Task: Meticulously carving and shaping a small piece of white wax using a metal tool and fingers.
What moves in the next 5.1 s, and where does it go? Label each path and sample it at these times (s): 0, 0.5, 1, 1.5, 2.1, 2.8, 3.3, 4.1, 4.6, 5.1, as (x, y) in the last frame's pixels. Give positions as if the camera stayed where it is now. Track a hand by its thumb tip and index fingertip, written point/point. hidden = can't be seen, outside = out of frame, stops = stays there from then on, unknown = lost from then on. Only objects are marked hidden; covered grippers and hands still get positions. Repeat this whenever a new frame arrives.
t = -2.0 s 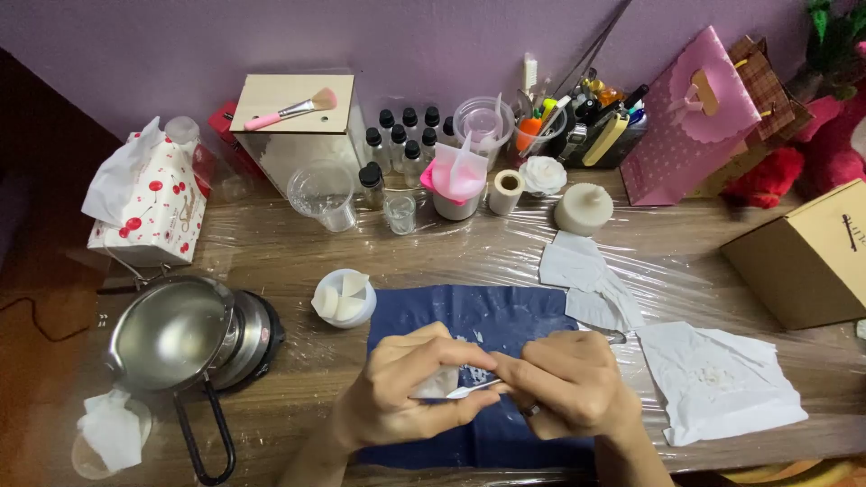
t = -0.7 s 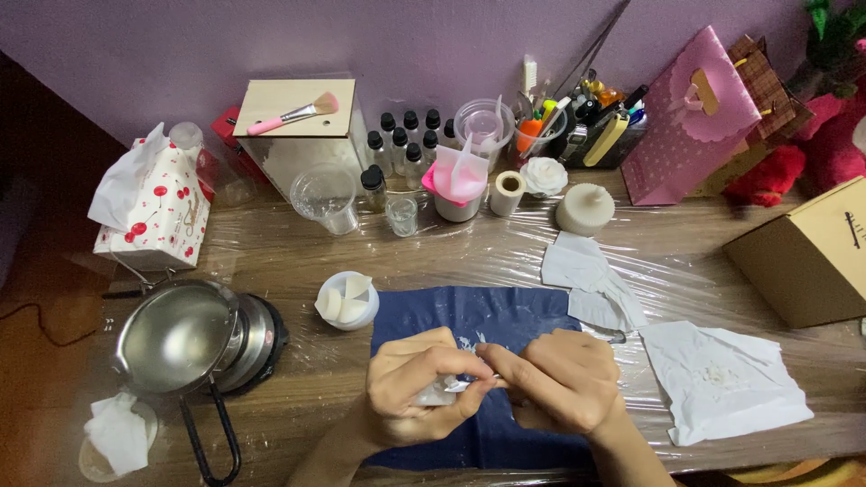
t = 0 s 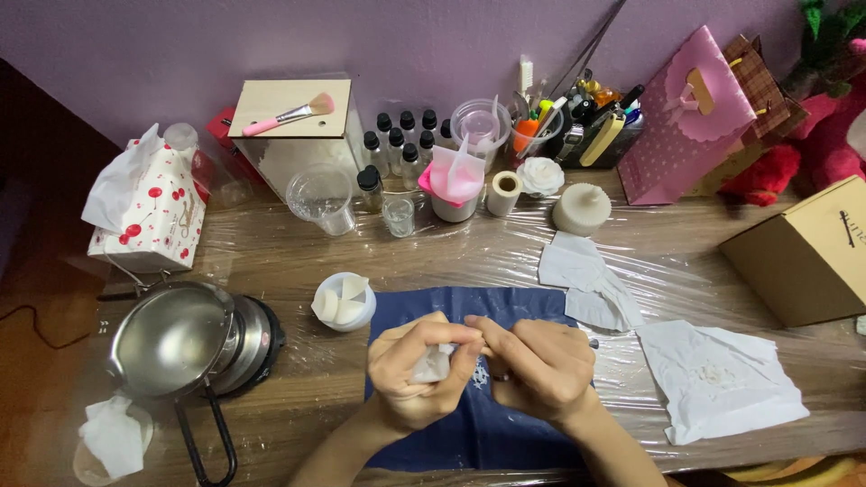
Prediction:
small white wax piece: (429, 367) (416, 337) (426, 339) (426, 349) (429, 370) (431, 366) (434, 369) (434, 370) (432, 367) (427, 344)
thin metal carving tool: (484, 346) (496, 327) (492, 336) (476, 357) (477, 372) (477, 368) (480, 358) (486, 365) (488, 351) (491, 329)
left hand: (478, 338)/(473, 335) (478, 350)/(466, 320) (481, 348)/(473, 326) (484, 392)/(467, 338) (490, 378)/(471, 350) (491, 370)/(471, 350) (497, 357)/(480, 355) (491, 368)/(482, 359) (491, 347)/(483, 345) (494, 353)/(475, 315)
right hand: (490, 339)/(474, 317) (524, 314)/(494, 300) (501, 340)/(489, 310) (496, 355)/(471, 340) (496, 363)/(478, 348) (501, 356)/(480, 339) (502, 345)/(481, 331) (499, 356)/(482, 343) (508, 337)/(480, 328) (504, 329)/(488, 303)

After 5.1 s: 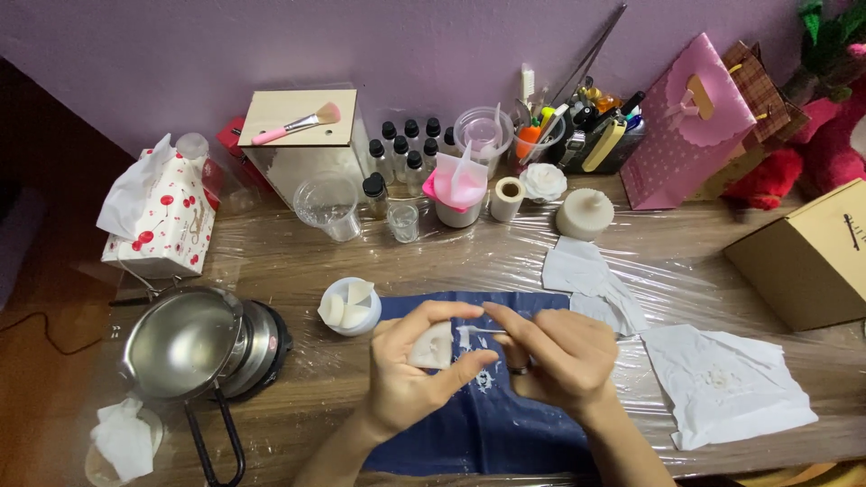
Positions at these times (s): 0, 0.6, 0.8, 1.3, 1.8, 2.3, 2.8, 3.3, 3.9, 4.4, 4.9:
small white wax piece: (430, 346) (431, 356) (442, 356) (436, 374) (434, 378) (425, 367) (423, 346) (416, 345) (430, 360) (439, 352) (439, 358)
thin metal carving tool: (492, 331) (513, 329) (508, 347) (483, 376) (481, 370) (481, 352) (477, 331) (513, 316) (473, 369) (479, 358) (479, 354)
left hand: (496, 355)/(477, 317) (483, 344)/(479, 342) (502, 379)/(486, 338) (502, 385)/(477, 362) (499, 370)/(483, 363) (487, 350)/(473, 347) (479, 342)/(466, 318) (467, 332)/(463, 332) (492, 385)/(467, 355) (493, 374)/(464, 343) (490, 359)/(464, 347)
right hand: (505, 331)/(490, 306) (545, 323)/(521, 304) (517, 349)/(504, 322) (510, 364)/(488, 367) (500, 359)/(484, 347) (492, 340)/(471, 334) (488, 338)/(474, 310) (524, 311)/(513, 292) (492, 373)/(473, 353) (505, 350)/(482, 345) (495, 353)/(479, 333)

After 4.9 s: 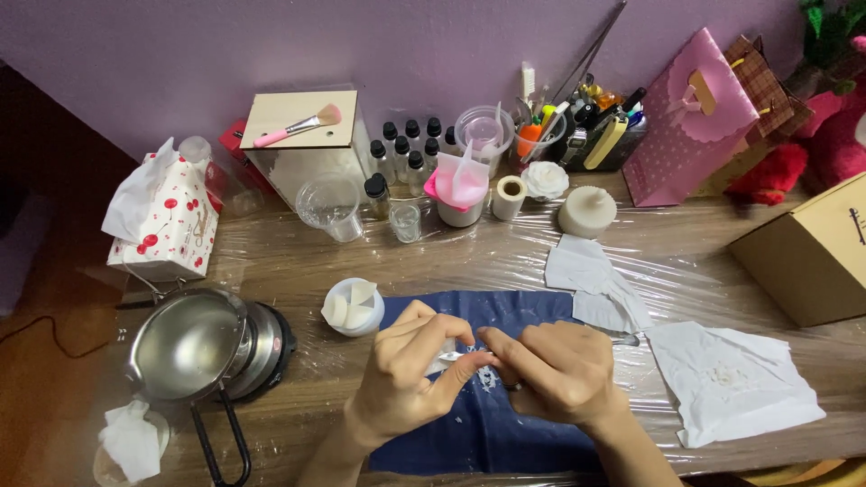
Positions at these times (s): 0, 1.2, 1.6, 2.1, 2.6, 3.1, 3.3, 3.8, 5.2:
small white wax piece: (441, 357) (416, 348) (413, 345) (430, 336) (443, 344) (444, 345) (445, 340) (441, 341) (436, 330)
left hand: (493, 358)/(467, 346) (474, 364)/(440, 353) (459, 349)/(446, 350) (484, 383)/(453, 327) (487, 372)/(458, 336) (483, 359)/(470, 332) (482, 354)/(477, 312) (481, 352)/(478, 321) (414, 341)/(469, 321)
right hand: (497, 351)/(482, 333) (500, 338)/(490, 314) (506, 358)/(498, 327) (495, 352)/(475, 334) (501, 349)/(486, 341) (509, 338)/(487, 335) (507, 337)/(488, 329) (513, 333)/(487, 326) (476, 349)/(461, 356)

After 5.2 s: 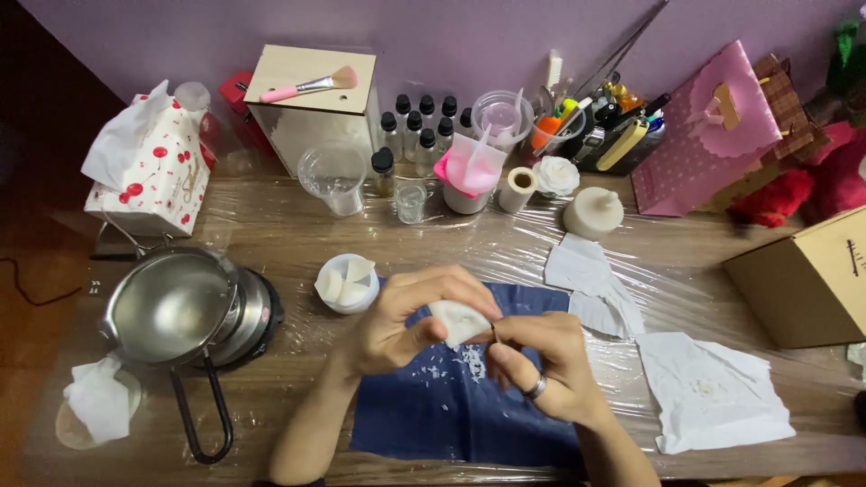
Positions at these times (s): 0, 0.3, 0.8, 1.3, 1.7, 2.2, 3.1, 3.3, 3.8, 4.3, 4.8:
small white wax piece: (459, 322) (458, 284) (456, 299) (494, 307) (484, 312) (486, 324) (476, 328) (470, 322) (485, 326) (476, 328) (486, 326)
thin metal carving tool: (495, 333) (516, 325) (508, 336) (540, 311) (536, 315) (517, 312) (514, 325) (536, 337) (523, 328) (513, 339) (517, 344)
left hand: (440, 332)/(490, 315) (442, 287)/(485, 272) (449, 302)/(474, 279) (505, 331)/(505, 288) (501, 341)/(509, 295) (506, 346)/(513, 296) (493, 352)/(504, 306) (489, 355)/(498, 298) (493, 355)/(509, 301) (489, 365)/(506, 306) (505, 349)/(523, 302)
right hand: (493, 344)/(472, 349) (512, 345)/(471, 342) (520, 339)/(500, 343) (530, 311)/(530, 311) (525, 313)/(525, 316) (523, 311)/(522, 308) (516, 336)/(512, 345) (520, 334)/(537, 342) (536, 330)/(524, 324) (526, 343)/(515, 326) (526, 351)/(521, 347)

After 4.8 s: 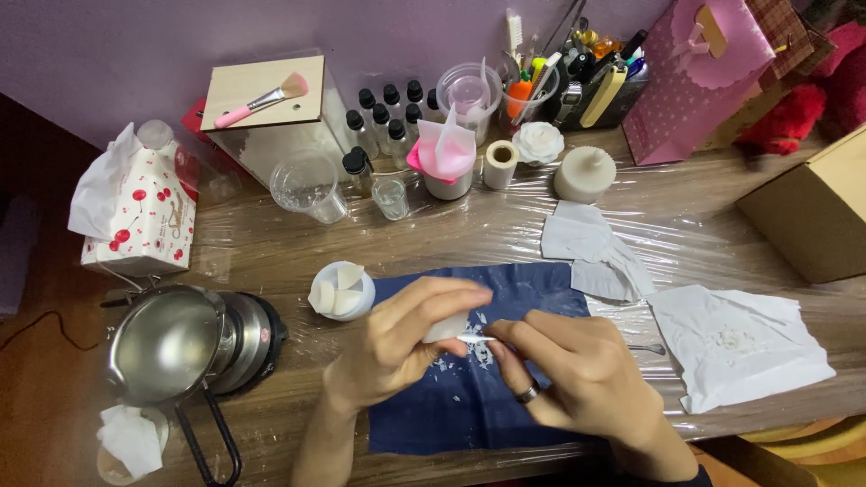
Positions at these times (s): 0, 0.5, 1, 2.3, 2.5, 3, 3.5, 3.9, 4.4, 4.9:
small white wax piece: (447, 327) (453, 312) (452, 295) (424, 295) (420, 297) (422, 311) (401, 302) (413, 319) (427, 318) (438, 317)
thin metal carving tool: (487, 338) (484, 325) (471, 310) (487, 313) (484, 315) (482, 317) (487, 319) (508, 328) (500, 340) (496, 332)
left hand: (471, 347)/(482, 296) (484, 341)/(468, 292) (477, 317)/(470, 283) (463, 311)/(434, 302) (459, 312)/(427, 311) (459, 314)/(419, 329) (457, 341)/(426, 315) (447, 336)/(436, 334) (472, 358)/(453, 326) (483, 346)/(460, 322)
right hand: (497, 345)/(492, 341) (506, 335)/(492, 322) (513, 321)/(477, 302) (511, 317)/(502, 310) (505, 316)/(499, 308) (498, 319)/(498, 312) (505, 318)/(498, 305) (527, 327)/(524, 314) (527, 347)/(514, 323) (520, 337)/(512, 325)

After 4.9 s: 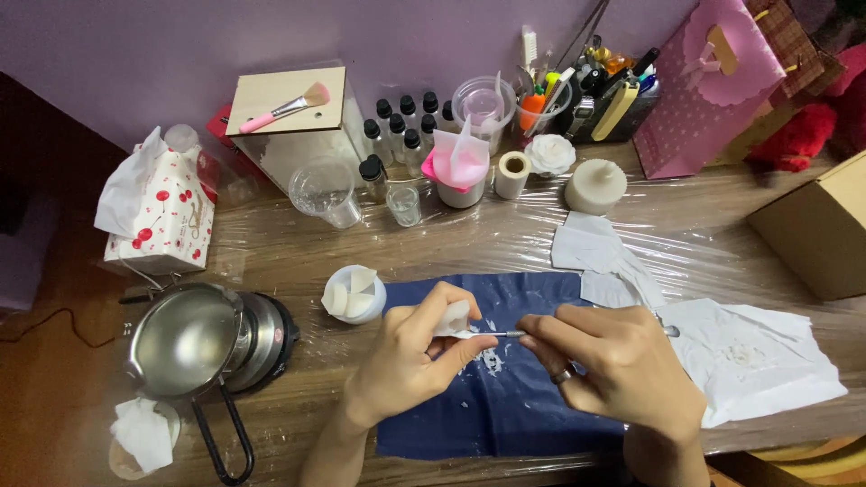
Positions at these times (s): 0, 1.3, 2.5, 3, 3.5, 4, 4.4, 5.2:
small white wax piece: (452, 318) (435, 312) (445, 307) (443, 306) (433, 307) (441, 301) (456, 318) (464, 322)
thin metal carving tool: (509, 334) (498, 320) (509, 313) (499, 315) (508, 307) (497, 310) (496, 324) (491, 334)
left hand: (496, 347)/(474, 323) (481, 320)/(448, 330) (480, 340)/(466, 313) (454, 318)/(467, 315) (473, 335)/(452, 310) (464, 314)/(460, 302) (468, 328)/(476, 309) (507, 353)/(472, 327)
right hand: (532, 339)/(524, 328) (517, 319)/(513, 304) (520, 314)/(533, 304) (512, 318)/(514, 299) (558, 299)/(514, 289) (521, 314)/(501, 300) (519, 328)/(504, 318) (526, 346)/(501, 327)

